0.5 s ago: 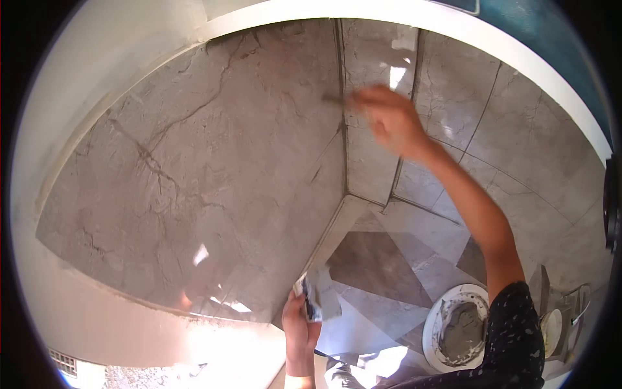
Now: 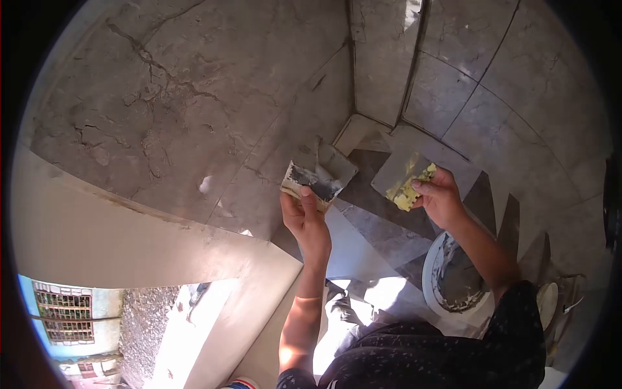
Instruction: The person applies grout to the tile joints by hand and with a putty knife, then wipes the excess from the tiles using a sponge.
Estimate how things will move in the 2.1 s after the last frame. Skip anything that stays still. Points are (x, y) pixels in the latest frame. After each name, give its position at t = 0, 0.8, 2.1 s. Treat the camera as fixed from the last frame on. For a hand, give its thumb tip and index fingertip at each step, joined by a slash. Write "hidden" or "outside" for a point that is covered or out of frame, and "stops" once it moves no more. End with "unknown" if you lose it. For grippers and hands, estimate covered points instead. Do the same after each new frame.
wide metal putty knife: (319, 173) (321, 198) (349, 146)
yellow-handled grout scraper: (405, 180) outside (391, 61)
left hand: (303, 188)/(306, 180) (307, 209)/(310, 206) (328, 147)/(337, 137)
right hand: (413, 183)/(406, 168) outside (393, 75)/(377, 64)

